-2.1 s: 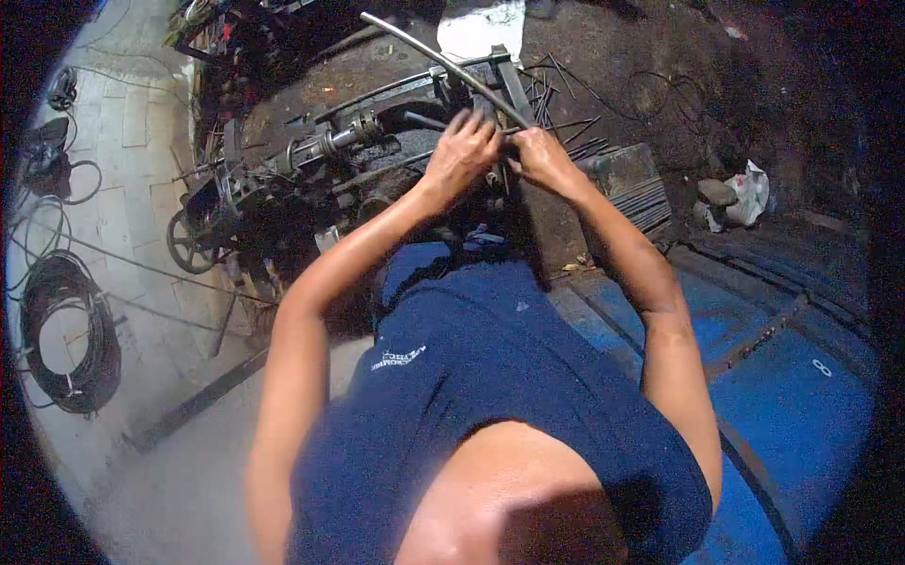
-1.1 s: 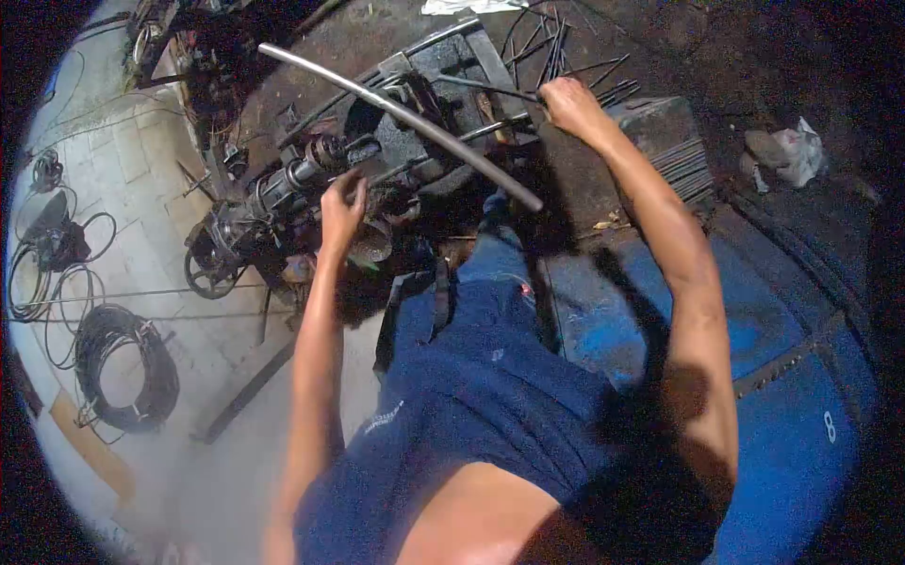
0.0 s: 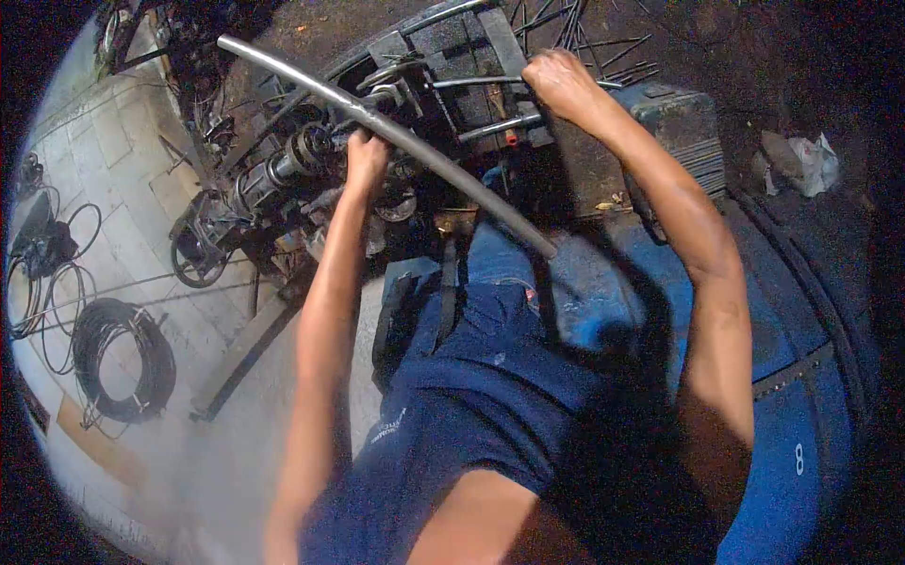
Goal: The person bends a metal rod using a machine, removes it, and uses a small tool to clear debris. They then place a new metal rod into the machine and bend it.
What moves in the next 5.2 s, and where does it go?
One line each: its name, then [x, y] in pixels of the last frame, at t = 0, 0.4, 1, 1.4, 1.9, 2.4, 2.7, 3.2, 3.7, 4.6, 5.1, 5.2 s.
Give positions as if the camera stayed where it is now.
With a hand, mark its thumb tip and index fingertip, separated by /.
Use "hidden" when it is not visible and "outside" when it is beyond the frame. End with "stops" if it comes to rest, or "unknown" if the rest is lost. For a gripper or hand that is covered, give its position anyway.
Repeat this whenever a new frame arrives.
long steel T-handle bar: [396, 134] [396, 134] [396, 134] [396, 134] [396, 134] [396, 134] [396, 134] [396, 134] [396, 134] [287, 193] [299, 199] [299, 199]
short metal rod: [502, 79] [483, 65] [394, 96] [391, 101] [384, 103] [387, 105] [395, 99] [392, 99] [384, 100] [411, 91] stops
left hand: [386, 129]/[389, 130] [376, 135]/[381, 131] [337, 250]/[343, 239] [335, 256]/[343, 245] [338, 258]/[344, 248] [342, 260]/[349, 250] [343, 262]/[352, 252] [346, 271]/[351, 261] [341, 277]/[345, 265] [320, 322]/[324, 312] [310, 315]/[315, 304] [302, 307]/[306, 296]
right hand: [538, 80]/[538, 81] [476, 74]/[456, 67] [447, 77]/[438, 72] [447, 75]/[435, 70] [436, 81]/[431, 73] [438, 83]/[430, 63] [466, 85]/[451, 51] [453, 75]/[440, 66] [443, 79]/[442, 73] [306, 247]/[313, 222] [105, 506]/[78, 448] unknown

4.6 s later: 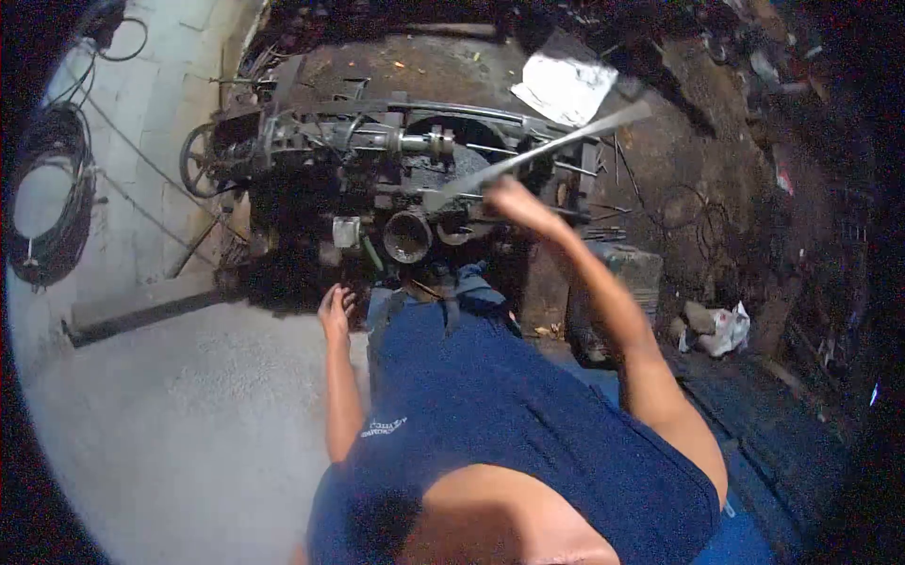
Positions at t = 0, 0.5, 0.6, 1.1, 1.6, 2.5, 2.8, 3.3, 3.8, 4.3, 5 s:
long steel T-handle bar: [544, 148] [554, 156] [554, 156] [554, 156] [554, 156] [547, 143] [552, 147] [573, 151] stops
left hand: [338, 289]/[339, 284] [332, 276]/[335, 272] [334, 262]/[338, 257] [386, 217]/[381, 210] [384, 232]/[380, 224] [457, 179]/[453, 168] [444, 124]/[457, 113] [472, 131]/[483, 125] [411, 187]/[399, 156] [365, 261]/[360, 247] [492, 153]/[483, 150]
right hand: [488, 188]/[484, 181] [683, 89]/[648, 59] [669, 21]/[647, 6] [633, 202]/[632, 195] [488, 255]/[492, 237] [653, 109]/[650, 119] [671, 175]/[663, 187] [679, 170]/[675, 180] [502, 237]/[508, 232] [475, 241]/[473, 229] [515, 156]/[517, 153]

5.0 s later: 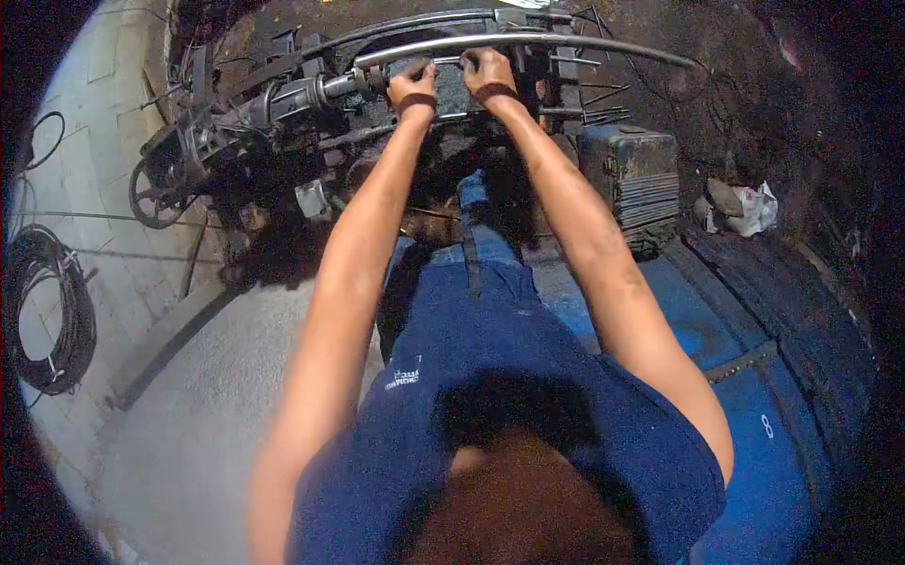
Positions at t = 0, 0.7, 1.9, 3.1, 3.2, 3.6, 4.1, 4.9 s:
left hand: [433, 65]/[423, 64] [435, 63]/[423, 64] [431, 59]/[424, 64] [431, 56]/[424, 62] [431, 56]/[424, 63] [434, 113]/[430, 117] [408, 164]/[396, 167] [316, 235]/[307, 230]
right hand: [464, 60]/[466, 55] [401, 174]/[400, 169] [469, 90]/[470, 57] [472, 93]/[472, 59] [474, 104]/[475, 74] [460, 133]/[459, 127] [433, 159]/[433, 156] [534, 128]/[540, 128]

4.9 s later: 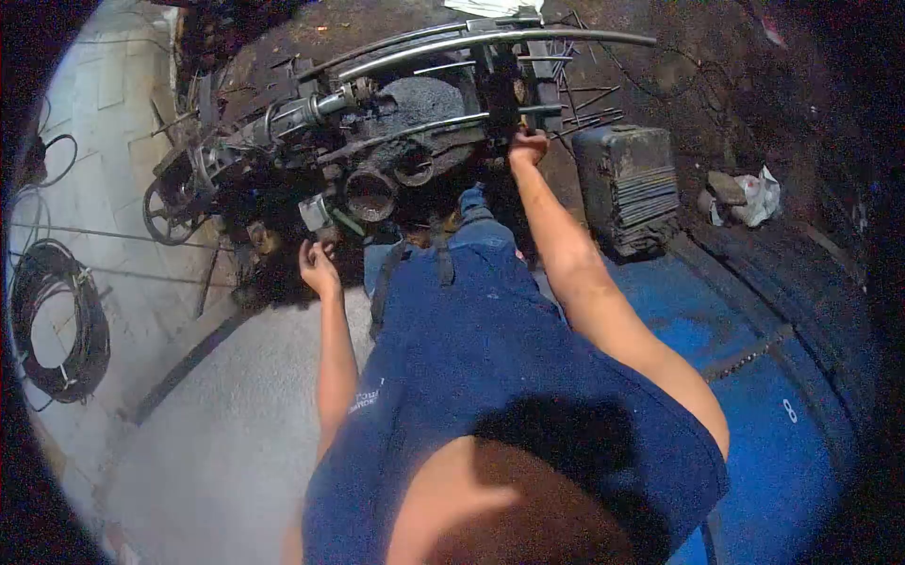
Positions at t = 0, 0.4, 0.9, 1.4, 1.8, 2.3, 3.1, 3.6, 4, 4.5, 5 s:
small orange-handled brush: [522, 127] [533, 140] [424, 87] [415, 93] [477, 169] [523, 133] [528, 118] stops
thin metal poking rod: hidden hidden hidden hidden hidden hidden [515, 154] [479, 207] [280, 193] [184, 211] [197, 182]
left hand: [316, 242]/[308, 238] [314, 247]/[304, 244] [300, 247]/[291, 243] [290, 260]/[282, 257] [289, 255]/[281, 252] [292, 233]/[280, 227] [295, 231]/[283, 227] [258, 209]/[249, 203] [159, 240]/[152, 237] [148, 195]/[155, 199] [146, 213]/[158, 215]
right hand: [520, 130]/[526, 130] [528, 151]/[530, 156] [429, 111]/[433, 106] [421, 112]/[428, 106] [500, 171]/[497, 170] [526, 133]/[528, 135] [514, 160]/[520, 153] [492, 241]/[502, 238] [293, 234]/[308, 225] [180, 219]/[188, 206] [199, 196]/[202, 187]

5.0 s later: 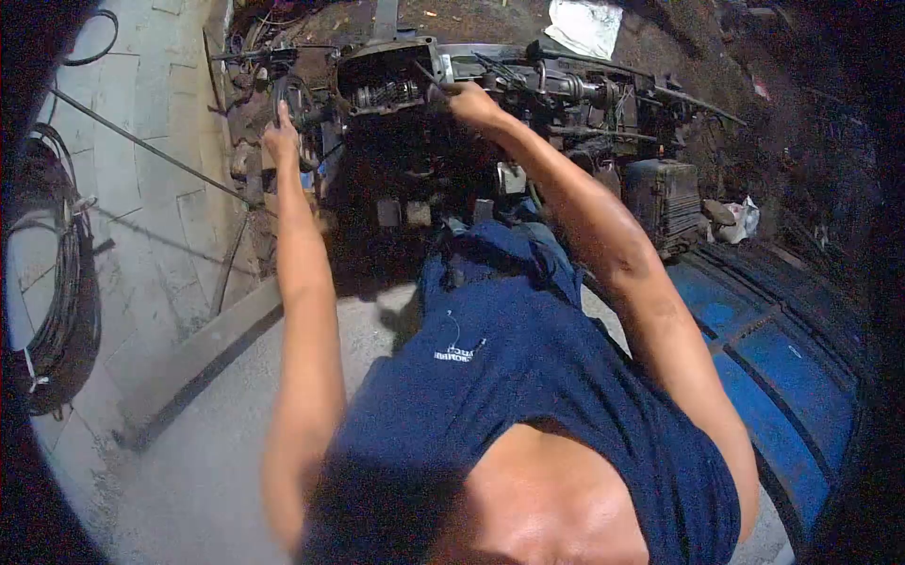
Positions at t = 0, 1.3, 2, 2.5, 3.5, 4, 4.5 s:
long steel T-handle bar: [682, 96] [682, 96] [682, 96] [682, 96] [682, 96] [682, 96] [656, 100]
thin metal poking rod: [441, 88] [471, 139] [660, 179] [661, 164] hidden hidden hidden
left hand: [284, 104]/[285, 121] [291, 79]/[277, 113] [516, 212]/[505, 212] [548, 189]/[552, 196] [602, 63]/[587, 58] [590, 57]/[575, 51] [601, 59]/[588, 52]
right hand: [445, 104]/[437, 98] [461, 119]/[450, 128] [656, 177]/[660, 179] [663, 155]/[661, 157] [656, 82]/[652, 80] [641, 82]/[639, 77] [642, 88]/[647, 77]

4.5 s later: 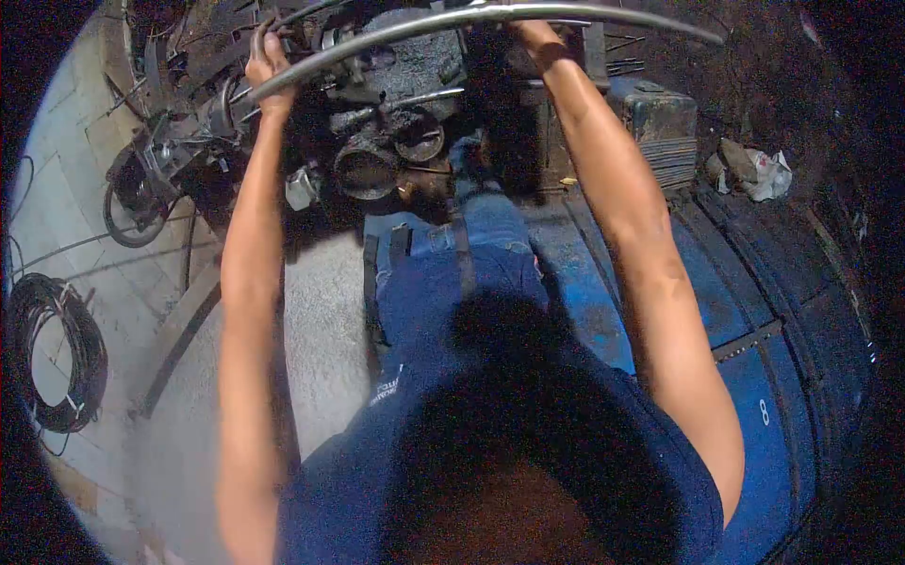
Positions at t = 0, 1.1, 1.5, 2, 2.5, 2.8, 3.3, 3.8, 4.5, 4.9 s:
long steel T-handle bar: [498, 13] [478, 52] [480, 51] [480, 8] [498, 53] [490, 3] [492, 2] outside outside outside
short metal rod: hidden [427, 14] [437, 20] [459, 30] [456, 59] stops
green switch lever: hidden hidden hidden hidden [303, 213] [312, 210] [318, 201] stops
left hand: [273, 33]/[270, 22] [267, 33]/[268, 15] [268, 31]/[269, 19] [283, 40]/[255, 28] [307, 221]/[301, 221] [318, 220]/[311, 222] [330, 213]/[320, 214] stops
right hand: outside outside outside outside [501, 24]/outside [431, 2]/outside outside outside [412, 126]/[414, 83] [397, 94]/[394, 39]

